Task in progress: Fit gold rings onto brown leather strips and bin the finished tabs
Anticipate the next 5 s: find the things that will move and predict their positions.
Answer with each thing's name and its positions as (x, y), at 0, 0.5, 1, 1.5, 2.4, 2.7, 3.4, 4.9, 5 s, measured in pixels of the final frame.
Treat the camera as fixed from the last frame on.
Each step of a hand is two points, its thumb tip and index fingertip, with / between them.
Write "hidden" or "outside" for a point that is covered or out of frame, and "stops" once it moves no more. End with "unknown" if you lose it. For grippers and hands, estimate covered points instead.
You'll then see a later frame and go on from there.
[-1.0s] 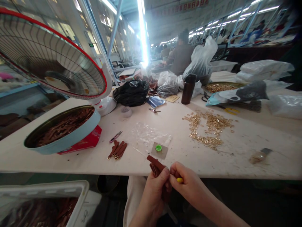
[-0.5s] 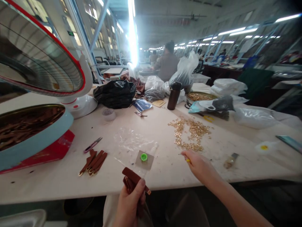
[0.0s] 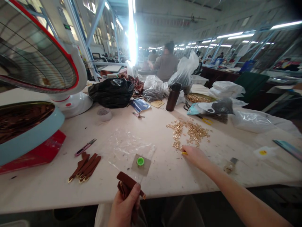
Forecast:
yellow-handled applicator tool: (184, 153) (187, 175) (183, 213) (182, 219) outside outside (180, 222) (164, 157) (160, 155)
bunch of brown leather strips: (123, 190) (128, 201) (136, 206) (139, 211) (133, 216) (139, 226) (150, 222) (118, 179) (118, 178)
brown leather strip: (129, 182) (136, 188) (142, 193) (147, 202) (138, 203) (146, 209) (163, 206) (131, 165) (130, 165)
small gold ring: hidden (175, 174) (165, 218) (164, 209) (159, 219) hidden hidden hidden hidden
left hand: (140, 182)/(137, 193) (148, 193)/(144, 202) (156, 201)/(154, 208) (159, 204)/(153, 206) (154, 212)/(149, 226) (161, 221)/outside outside/(164, 225) (129, 176)/(125, 186) (129, 174)/(125, 182)
right hand: (183, 152)/(183, 153) (177, 173)/(179, 175) (167, 220)/(170, 214) (165, 213)/(167, 225) outside outside (162, 225)/(164, 223) (158, 148)/(153, 158) (154, 147)/(150, 156)

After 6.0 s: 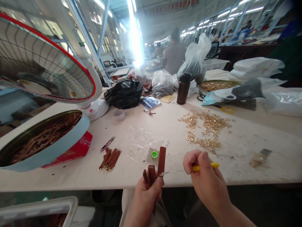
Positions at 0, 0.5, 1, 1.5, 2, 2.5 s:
yellow-handled applicator tool: (197, 168) (227, 190) (192, 196) (186, 196) (172, 183) (157, 205)
bunch of brown leather strips: (150, 176) (153, 184) (158, 192) (159, 194) (102, 168) (127, 184)
brown leather strip: (161, 161) (169, 171) (177, 179) (176, 180) (112, 161) (112, 161)
left hand: (163, 175)/(160, 179) (169, 188)/(164, 190) (176, 197)/(171, 196) (170, 197)/(166, 200) (107, 165)/(104, 169) (129, 168)/(132, 170)
right hand: (202, 152)/(190, 166) (206, 174)/(195, 179) (174, 192)/(170, 197) (165, 197)/(162, 198) (159, 178)/(161, 185) (145, 205)/(148, 205)

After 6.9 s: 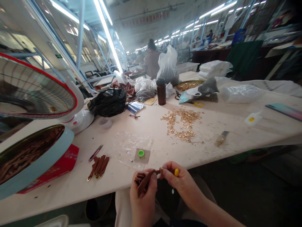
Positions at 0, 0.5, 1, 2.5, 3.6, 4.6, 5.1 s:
yellow-handled applicator tool: (176, 173) (173, 179) (172, 182) (170, 184) (171, 180) (167, 175) (170, 179)
bunch of brown leather strips: (141, 180) (140, 179) (142, 180) (145, 181) (148, 185) (147, 182) (149, 180)
brown leather strip: (146, 181) (147, 178) (148, 176) (151, 174) (160, 173) (158, 167) (163, 167)
small gold ring: (160, 171) (159, 175) (159, 177) hidden hidden hidden hidden
left hand: (153, 173)/(152, 172) (155, 175)/(152, 174) (156, 176)/(153, 176) (157, 181)/(154, 183) (158, 183)/(158, 181) (157, 181)/(157, 180) (159, 178)/(158, 181)
right hand: (161, 170)/(163, 175) (160, 176)/(163, 182) (159, 179)/(162, 185) (158, 184)/(163, 190) (157, 179)/(163, 182) (154, 174)/(155, 174) (158, 173)/(157, 176)

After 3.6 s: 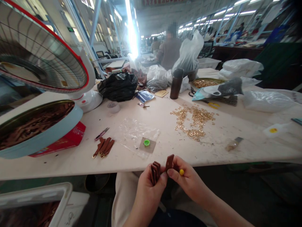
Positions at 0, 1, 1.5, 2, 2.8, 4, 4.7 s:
yellow-handled applicator tool: (182, 172) (177, 166) (179, 171) (183, 170) (181, 170) (196, 164) (224, 149)
bunch of brown leather strips: (155, 172) (155, 170) (157, 168) (160, 168) (159, 169) (138, 162) (144, 162)
brown leather strip: (169, 163) (168, 157) (173, 159) (176, 157) (174, 157) (154, 150) (158, 151)
left hand: (167, 173)/(166, 171) (166, 170)/(165, 170) (168, 168)/(165, 171) (171, 167)/(167, 172) (168, 168)/(166, 171) (152, 160)/(147, 160) (155, 159)/(151, 162)
right hand: (168, 169)/(171, 172) (164, 164)/(163, 164) (167, 164)/(165, 166) (171, 162)/(168, 164) (167, 165)/(163, 164) (200, 150)/(188, 158) (229, 136)/(217, 143)

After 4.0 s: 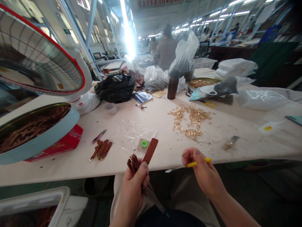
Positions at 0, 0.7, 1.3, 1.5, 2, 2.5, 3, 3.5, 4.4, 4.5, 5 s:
yellow-handled applicator tool: (192, 165) (218, 149) (164, 137) (156, 135) (154, 135) (158, 135) (178, 152) (189, 171) (174, 178) (173, 180) (168, 176)
bunch of brown leather strips: (134, 165) (140, 164) (126, 157) (125, 156) (124, 157) (126, 157) (137, 165) (139, 169) (146, 178) (147, 178) (144, 177)
brown leather strip: (150, 151) (154, 153) (137, 143) (135, 143) (133, 144) (135, 144) (150, 150) (156, 156) (165, 163) (167, 166) (159, 163)
left hand: (148, 162)/(144, 162) (151, 161)/(147, 164) (137, 152)/(135, 156) (133, 151)/(132, 155) (132, 151)/(131, 155) (134, 152)/(134, 156) (147, 162)/(146, 164) (151, 169)/(148, 169) (159, 175)/(156, 177) (158, 178)/(155, 181) (152, 176)/(151, 180)
right hand: (195, 150)/(184, 159) (223, 136)/(212, 143) (160, 129)/(158, 138) (150, 129)/(150, 137) (148, 130)/(148, 137) (159, 127)/(156, 135) (180, 137)/(173, 151) (177, 161)/(170, 164) (159, 175)/(156, 177) (158, 176)/(155, 181) (155, 176)/(152, 178)

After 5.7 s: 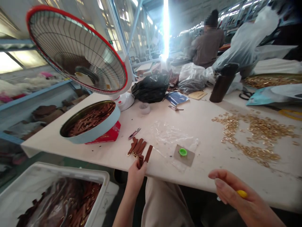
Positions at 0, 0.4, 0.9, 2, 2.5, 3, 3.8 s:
yellow-handled applicator tool: (240, 194) (219, 187) (246, 206) outside hidden hidden (219, 212)
bunch of brown leather strips: (140, 162) (136, 164) (137, 160) (134, 163) (125, 160) (117, 158) (180, 187)
brown leather strip: (148, 154) (146, 152) (146, 152) (146, 156) (132, 153) (118, 149) (127, 152)
left hand: (149, 161)/(147, 165) (140, 162)/(140, 166) (146, 158)/(146, 164) (142, 163)/(143, 164) unknown
right hand: (215, 179)/(209, 177) (199, 176)/(196, 178) (215, 190)/(212, 196) (210, 222)/outside unknown

